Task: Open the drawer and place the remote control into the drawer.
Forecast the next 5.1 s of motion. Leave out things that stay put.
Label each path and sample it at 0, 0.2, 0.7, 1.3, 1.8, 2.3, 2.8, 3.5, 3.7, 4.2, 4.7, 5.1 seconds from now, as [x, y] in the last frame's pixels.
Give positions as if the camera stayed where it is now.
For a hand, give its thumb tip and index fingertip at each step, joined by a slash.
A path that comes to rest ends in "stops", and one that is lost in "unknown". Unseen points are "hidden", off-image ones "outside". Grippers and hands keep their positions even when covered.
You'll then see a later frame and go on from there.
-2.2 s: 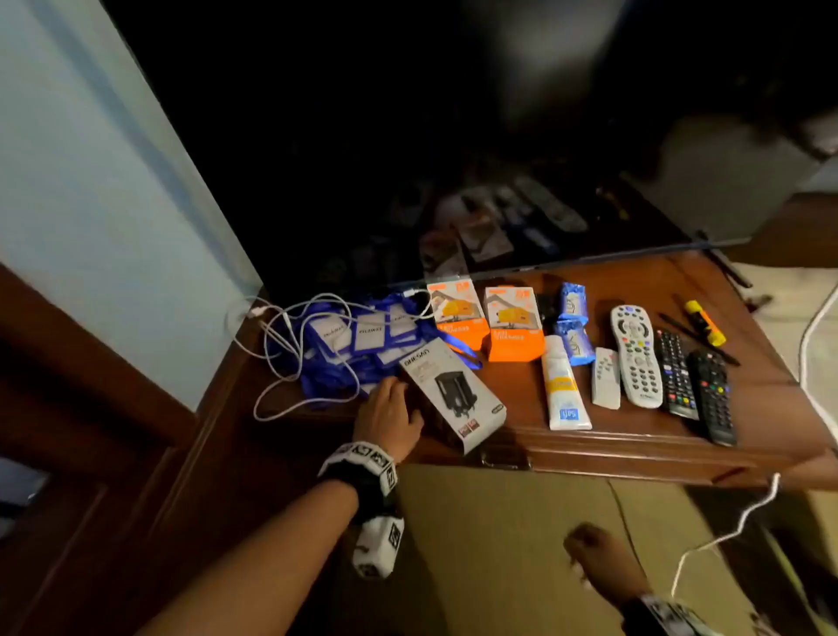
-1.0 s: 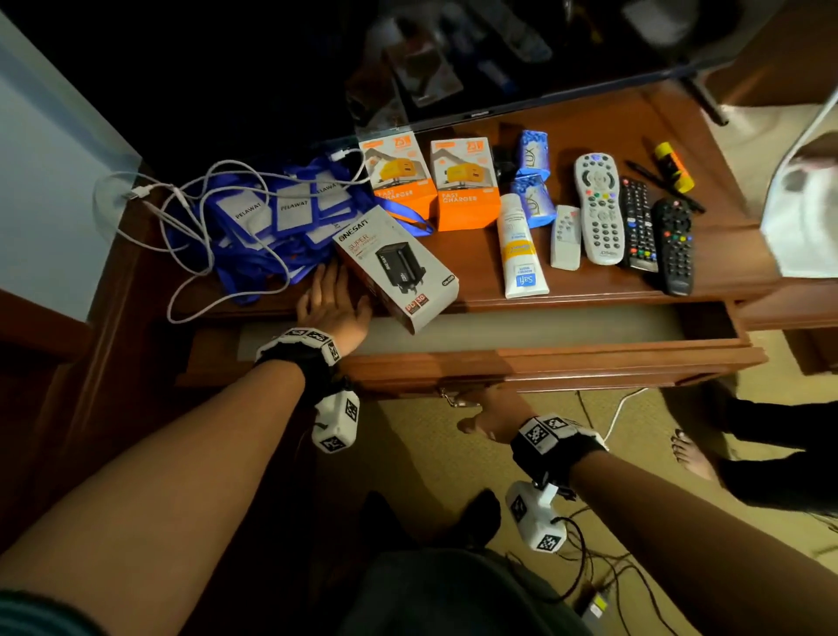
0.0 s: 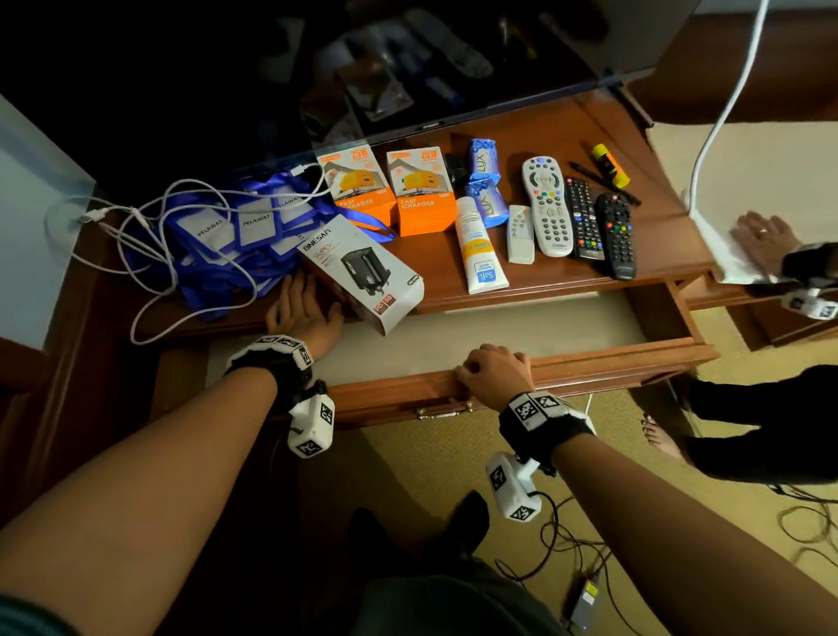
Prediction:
wooden drawer: [439, 357] [437, 374] [433, 434] [460, 417] stops
rounded black remote: [617, 235] [617, 235] [617, 235] [617, 235] [625, 229] [685, 280] [677, 376] [632, 395] [635, 399] [662, 408] [685, 408] [698, 406]
rectangular black remote: [584, 219] [584, 219] [584, 219] [584, 219] [595, 208] [618, 228] [668, 336] [609, 378] [612, 382] [630, 392] [685, 411] [709, 404]
left hand: [332, 303]/[305, 273] [333, 303]/[305, 273] [334, 303]/[307, 273] [476, 265]/[479, 254] [614, 248]/[605, 216] [611, 278]/[614, 252] [653, 388]/[613, 324] [606, 429]/[561, 371] [598, 434]/[564, 373] [588, 395]/[575, 348] [625, 419]/[603, 371] [641, 409]/[611, 366]
right hand: [458, 365]/[466, 375] [463, 396]/[479, 412] [474, 484]/[492, 508] [597, 292]/[599, 307] [614, 269]/[610, 245] [672, 318]/[690, 295] [658, 358]/[680, 353] [617, 404]/[614, 348] [617, 414]/[613, 356] [649, 405]/[639, 376] [664, 388]/[651, 379] [665, 384]/[658, 382]

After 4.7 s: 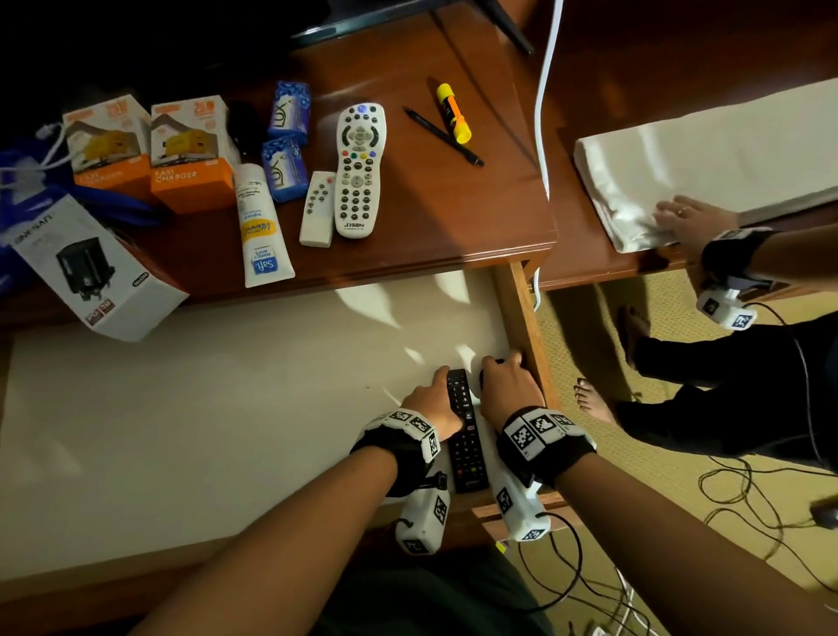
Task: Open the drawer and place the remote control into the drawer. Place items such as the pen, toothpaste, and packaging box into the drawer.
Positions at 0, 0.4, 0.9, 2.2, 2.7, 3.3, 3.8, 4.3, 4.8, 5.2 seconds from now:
rectangular black remote: [463, 430] [475, 428] [478, 417] stops
large white remote: [359, 170] [359, 170] [359, 170] [431, 305] [431, 390] [423, 421] [433, 422] [435, 420] [445, 423] [445, 423]
small white remote: [318, 208] [318, 208] [318, 208] [379, 296] [393, 397] [394, 412] [407, 429] [413, 443] stops
left hand: [452, 420]/[446, 363] [469, 410]/[452, 358] [437, 369]/[429, 343] [402, 328]/[369, 284] [404, 416]/[370, 382] [405, 432]/[386, 376] [411, 435]/[405, 394] [417, 442]/[410, 400] [413, 417]/[413, 360] [428, 324]/[428, 309]
right hand: [495, 386]/[490, 375] [493, 384]/[492, 380] [455, 294]/[450, 287] [416, 359]/[448, 298] [410, 391]/[432, 384] [406, 418]/[418, 341] [428, 414]/[425, 353] [424, 418]/[441, 351] [423, 377]/[433, 334] [452, 168]/[453, 147]

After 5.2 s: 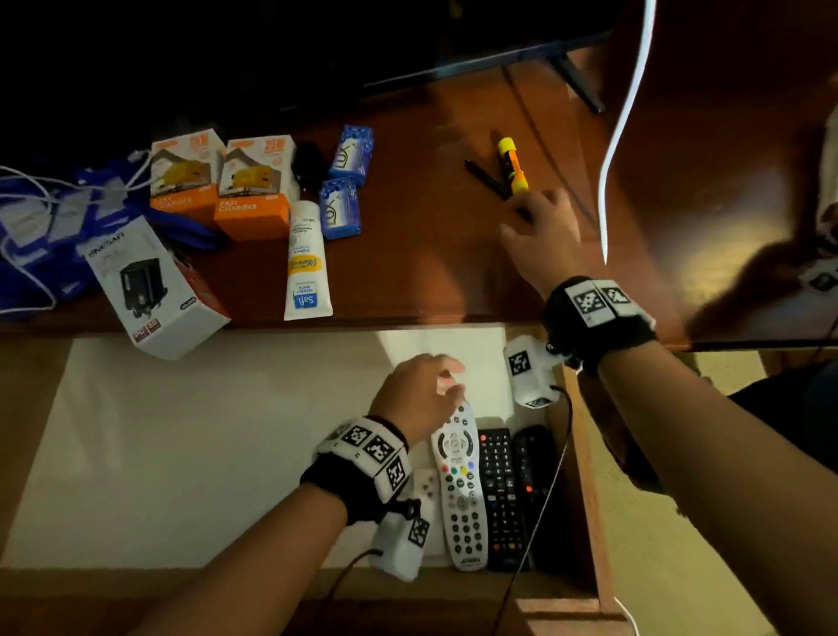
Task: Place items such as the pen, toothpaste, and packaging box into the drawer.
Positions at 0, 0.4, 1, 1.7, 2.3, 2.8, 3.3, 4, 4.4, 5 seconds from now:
black pen: [498, 189] [498, 189] [479, 229] [467, 380] [497, 378] [512, 381] [526, 380] hidden hidden hidden
yellow glue stick: [513, 168] [514, 168] [533, 281] [508, 383] [528, 385] stops
left hand: [460, 384]/[462, 367] [473, 257]/[482, 237] [504, 256]/[494, 240] [462, 405]/[465, 381] [495, 399]/[498, 399] [533, 392]/[508, 377] [525, 397]/[518, 377] [395, 332]/[401, 327] [328, 274]/[307, 247] [320, 280]/[300, 261]
right hand: [504, 226]/[508, 205] [509, 199]/[505, 183] [534, 310]/[527, 295] [502, 404]/[503, 388] [541, 399]/[544, 381] [568, 408]/[572, 413] [561, 412]/[564, 413] [436, 336]/[437, 328] [347, 239]/[331, 205] [334, 227]/[339, 192]

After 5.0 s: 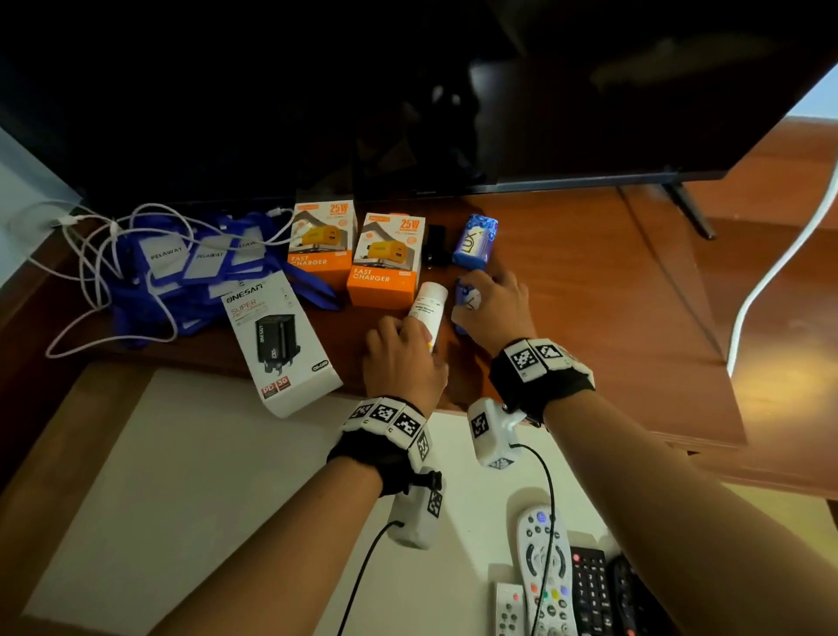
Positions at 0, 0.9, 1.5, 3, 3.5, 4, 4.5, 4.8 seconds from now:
blue Lux soap bar: [466, 304] [596, 461] [532, 541] [473, 572] stops
blue Lux soap bar: [475, 241] [515, 258] [474, 532] outside outside stops
white toothpaste tube: [422, 328] [416, 337] [413, 343] [413, 343] [413, 343] [449, 351] [495, 411] [514, 479]
orange charger box: [388, 258] [388, 258] [388, 258] [388, 258] [388, 258] [391, 256] [393, 277] [410, 320]
left hand: [436, 358]/[419, 336] [513, 289]/[510, 246] [486, 571]/[473, 491] outside/[449, 586] [397, 328]/[398, 315] [415, 277]/[395, 248] [420, 311]/[383, 265] [436, 349]/[388, 318]
right hand: [457, 309]/[464, 275] [566, 480]/[587, 428] [510, 531]/[522, 503] [464, 558]/[459, 515] [415, 385]/[421, 340] [430, 386]/[433, 372] [480, 454]/[489, 407] [492, 451]/[501, 453]

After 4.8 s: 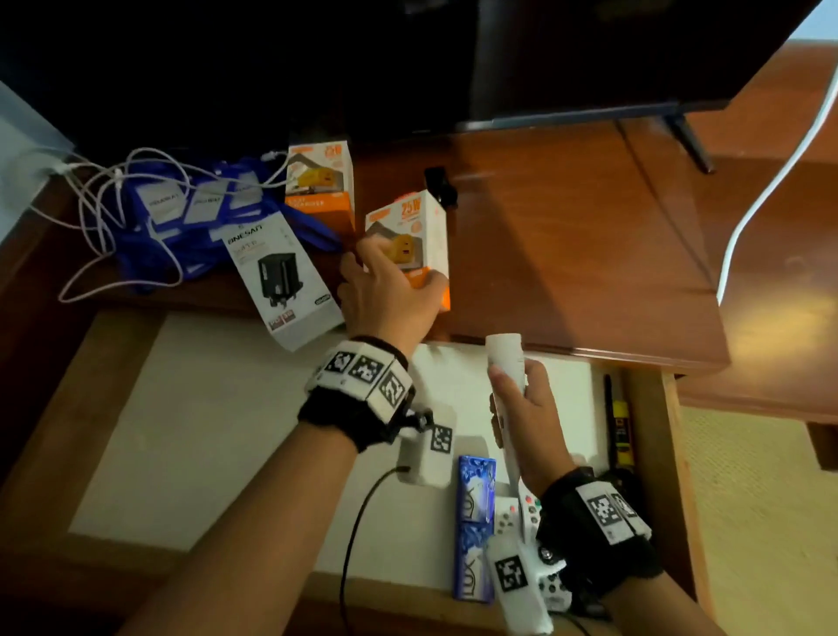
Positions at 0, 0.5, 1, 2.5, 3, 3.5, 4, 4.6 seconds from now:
white toothpaste tube: [509, 393] [441, 485] [430, 513] [410, 514] stops
orange charger box: [409, 249] [392, 448] [382, 472] [386, 522] stops
orange charger box: [321, 184] [321, 184] [321, 184] [321, 184] [321, 184] [354, 207] [383, 271] [318, 447]
white Onesam charger box: [281, 279] [281, 279] [281, 279] [281, 279] [276, 267] [235, 265] [235, 276] [242, 408]
left hand: [435, 275]/[388, 247] [406, 494]/[364, 429] [401, 521]/[363, 440] [370, 493]/[366, 430] [301, 299]/[310, 264] [278, 309]/[272, 283] [273, 323]/[264, 292] [277, 462]/[259, 411]
right hand: [489, 370]/[498, 373] [436, 445]/[460, 430] [418, 482]/[430, 450] [403, 367]/[399, 373] [321, 214]/[313, 188] [345, 233]/[352, 225] [342, 277]/[396, 236] [286, 442]/[340, 396]

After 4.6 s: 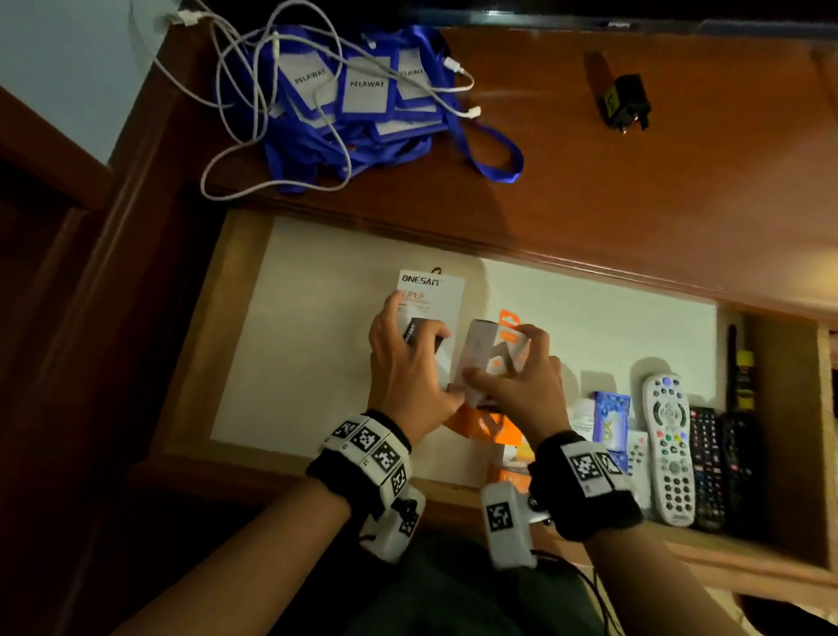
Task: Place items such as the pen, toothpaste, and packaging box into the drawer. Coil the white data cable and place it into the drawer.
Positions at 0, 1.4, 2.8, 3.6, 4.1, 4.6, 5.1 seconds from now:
orange charger box: [490, 378] [470, 431] [470, 431] [470, 431] hidden hidden hidden
white Onesam charger box: [426, 334] [420, 419] [409, 411] [409, 411] hidden hidden hidden
black plug adapter: [626, 102] [626, 102] [566, 243] [499, 374] hidden hidden hidden
white data cable: [264, 92] [264, 92] [266, 77] [269, 53] outside outside outside
left hand: [462, 390]/[443, 339] [428, 426]/[432, 356] [284, 121]/[262, 109] outside outside outside outside
right hand: [468, 371]/[514, 329] [511, 342]/[515, 343] [555, 243]/[573, 236] [501, 372]/[493, 366] [438, 48]/outside outside outside

